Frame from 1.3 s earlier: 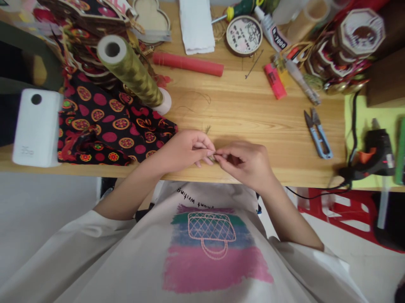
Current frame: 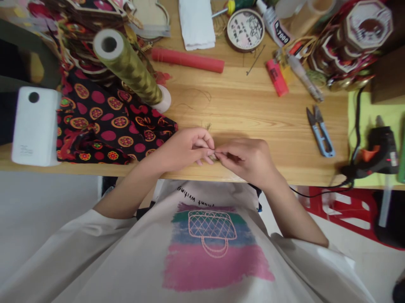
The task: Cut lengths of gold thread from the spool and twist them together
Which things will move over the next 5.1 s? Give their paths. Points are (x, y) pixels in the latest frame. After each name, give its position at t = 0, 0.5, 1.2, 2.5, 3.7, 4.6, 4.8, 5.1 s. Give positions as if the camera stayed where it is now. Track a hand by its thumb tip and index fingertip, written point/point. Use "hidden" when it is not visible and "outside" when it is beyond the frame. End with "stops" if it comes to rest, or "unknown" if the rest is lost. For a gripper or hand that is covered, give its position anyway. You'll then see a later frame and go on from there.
bundle of gold thread strands: (213, 156) (210, 155) (204, 145) (197, 147) (197, 145) stops
left hand: (213, 152)/(212, 150) (204, 157)/(211, 153) (201, 161)/(207, 157) (193, 159)/(195, 160) (192, 158)/(191, 155) (188, 155)/(189, 154) (188, 153)/(190, 154) (190, 152)/(191, 151)
right hand: (218, 155)/(218, 158) (219, 157)/(215, 161) (215, 160)/(215, 165) (220, 155)/(222, 162) (212, 160)/(209, 166) (207, 159)/(204, 165) (207, 160)/(205, 166) (206, 164)/(204, 170)

